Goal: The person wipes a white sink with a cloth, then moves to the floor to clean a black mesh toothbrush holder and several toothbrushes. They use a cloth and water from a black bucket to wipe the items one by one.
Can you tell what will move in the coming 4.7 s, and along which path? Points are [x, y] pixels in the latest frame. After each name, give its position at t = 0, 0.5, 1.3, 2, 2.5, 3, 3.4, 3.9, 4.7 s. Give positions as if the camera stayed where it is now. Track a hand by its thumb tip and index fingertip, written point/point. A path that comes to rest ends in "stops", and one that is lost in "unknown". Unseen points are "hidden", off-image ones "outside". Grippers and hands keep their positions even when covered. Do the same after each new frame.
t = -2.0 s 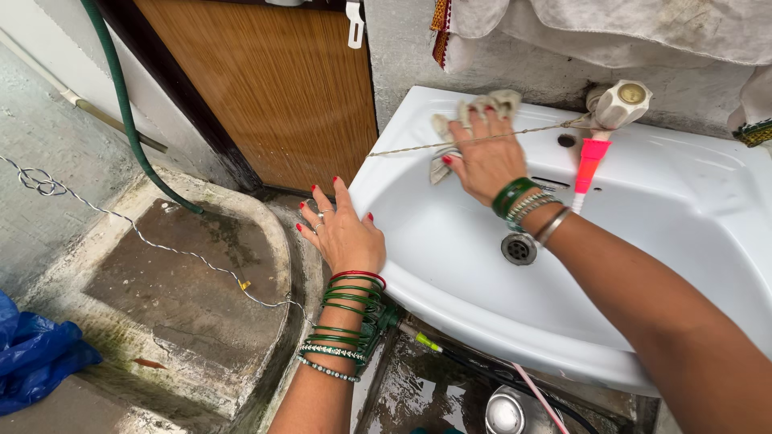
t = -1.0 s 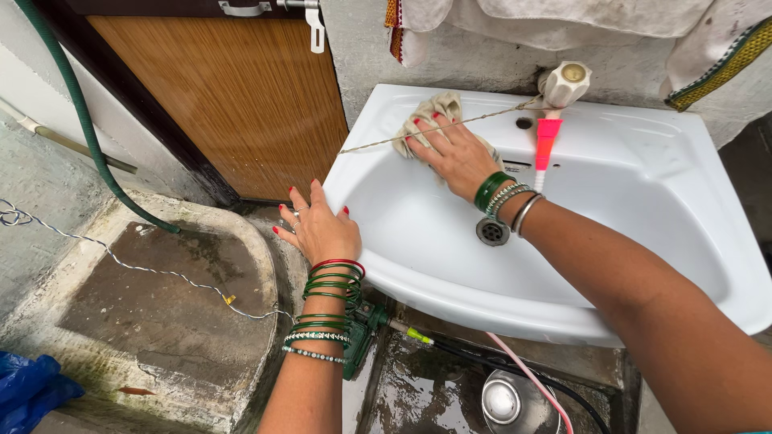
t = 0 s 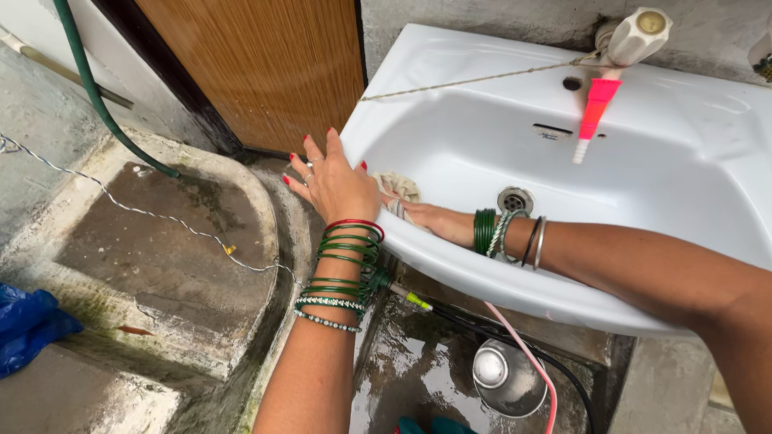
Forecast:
off-white wiping cloth: [397, 192] [445, 162] [434, 171] [530, 179] [642, 276] [718, 6] outside [590, 22] [597, 52]
left hand: [358, 171]/[328, 132] [357, 173]/[327, 134] [356, 170]/[326, 132] [355, 154]/[323, 115] [371, 154]/[335, 105] [583, 142]/[541, 68] [596, 57]/outside [585, 59]/[577, 22] [570, 79]/[573, 57]
right hand: [397, 211]/[378, 194] [437, 200]/[425, 163] [415, 212]/[406, 169] [516, 219]/[506, 185] [608, 289]/[574, 277] [758, 22]/[717, 22] outside outside outside

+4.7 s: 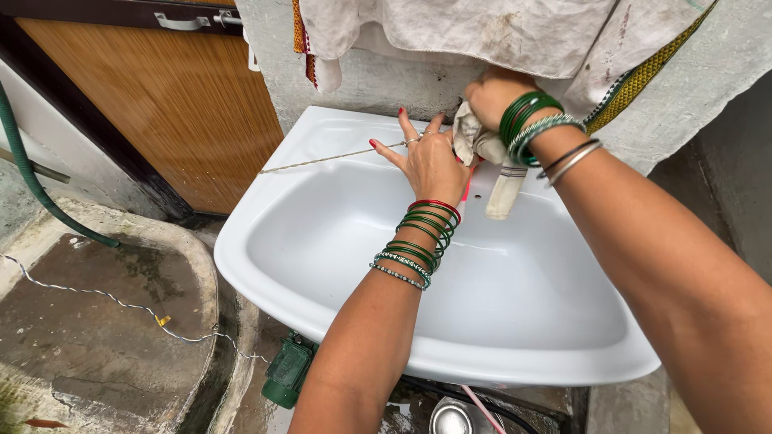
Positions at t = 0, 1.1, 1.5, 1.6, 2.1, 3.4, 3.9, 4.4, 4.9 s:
off-white wiping cloth: [480, 139] [475, 130] [477, 138] [483, 143] [526, 115] [479, 161] [471, 162] [478, 155] [489, 145]
left hand: [458, 161]/[458, 144] [462, 159]/[465, 138] [470, 158]/[465, 134] [477, 159]/[466, 130] [480, 165]/[470, 141] [465, 174]/[466, 148] [458, 170]/[466, 139] [460, 166]/[464, 135] [474, 164]/[472, 138]
right hand: [462, 87]/[477, 86] [471, 138]/[468, 94] [484, 85]/[489, 106] [505, 94]/[502, 117] [509, 109]/[538, 73] [470, 104]/[480, 113] [464, 124]/[485, 112] [495, 104]/[500, 134] [487, 117]/[504, 106]

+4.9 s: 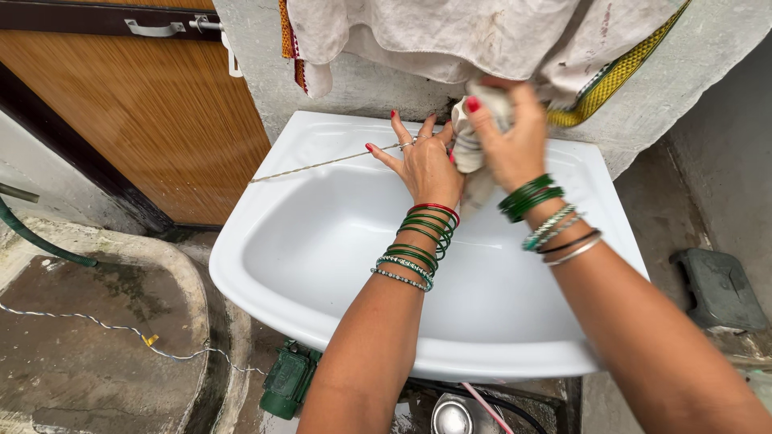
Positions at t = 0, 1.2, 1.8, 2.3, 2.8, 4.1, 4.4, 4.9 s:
off-white wiping cloth: [475, 133] [477, 186] [462, 137] [455, 157] [463, 171] [478, 182] [527, 174] [517, 220]
left hand: [458, 153]/[454, 127] [455, 155]/[454, 151] [447, 154]/[447, 120] [443, 151]/[449, 142] [442, 153]/[447, 135] [454, 147]/[449, 118] [469, 149]/[448, 119] [468, 145]/[444, 120]
right hand: [473, 104]/[488, 93] [437, 89]/[457, 77] [462, 76]/[472, 90] [447, 126]/[459, 101] [443, 86]/[460, 99] [456, 127]/[485, 133] [543, 120]/[532, 125] [464, 173]/[458, 138]

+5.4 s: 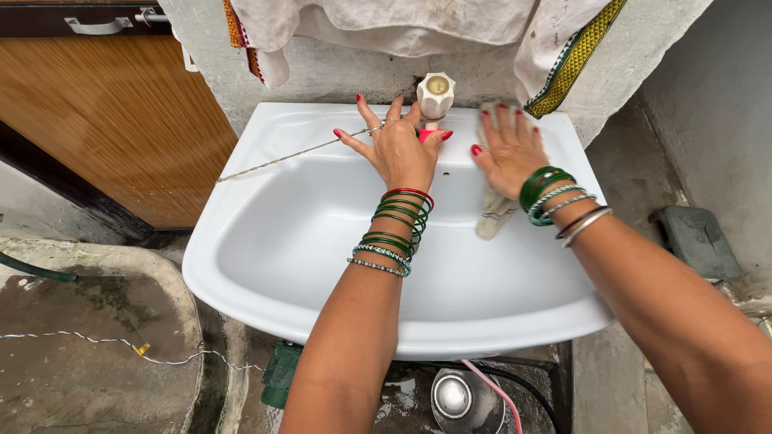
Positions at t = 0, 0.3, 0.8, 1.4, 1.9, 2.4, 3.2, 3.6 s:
off-white wiping cloth: [497, 187] [508, 177] [555, 209] [571, 168] [580, 222] [504, 315] [487, 302] [407, 309]
left hand: [449, 136]/[425, 111] [449, 140]/[425, 116] [437, 143]/[394, 94] [464, 235]/[433, 155] [338, 226]/[302, 184] [318, 215]/[282, 181] [319, 212]/[291, 185] [316, 205]/[307, 176]
right hand: [476, 151]/[486, 111] [478, 152]/[485, 112] [534, 226]/[566, 175] [542, 189]/[567, 143] [572, 253]/[580, 203] [393, 328]/[431, 296] [448, 314]/[477, 288] [308, 297]/[333, 288]

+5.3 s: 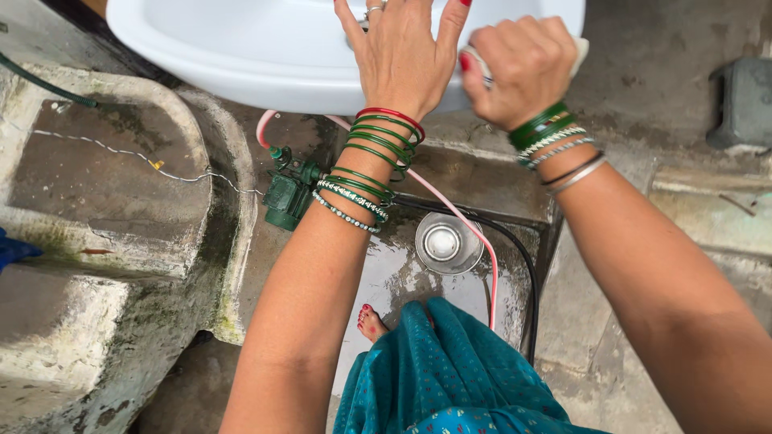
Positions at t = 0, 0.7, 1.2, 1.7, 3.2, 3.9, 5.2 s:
off-white wiping cloth: [531, 58] [556, 70] [574, 78] outside [201, 206] outside outside
left hand: outside [525, 41]/[471, 19] [510, 50]/[457, 41] [503, 27]/[450, 26] [227, 254]/[181, 235] outside outside

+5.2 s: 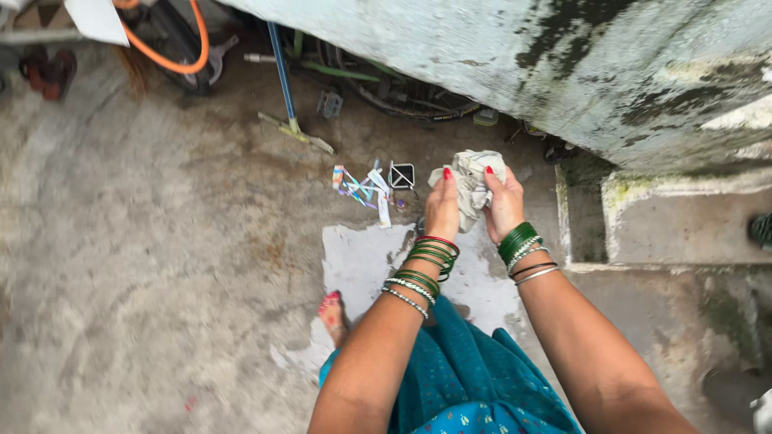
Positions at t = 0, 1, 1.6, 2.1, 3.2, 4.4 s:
off-white wiping cloth: [470, 181] [437, 154] [430, 163] [432, 163] hidden hidden
left hand: [448, 174]/[455, 174] [423, 139]/[440, 141] [417, 150]/[429, 153] [421, 146]/[433, 159] [430, 181]/[431, 169] [427, 173]/[429, 163]
right hand: [486, 171]/[482, 160] [446, 155]/[453, 142] [435, 165]/[439, 157] [429, 167]/[434, 158] [436, 200]/[440, 197] [438, 197]/[441, 192]

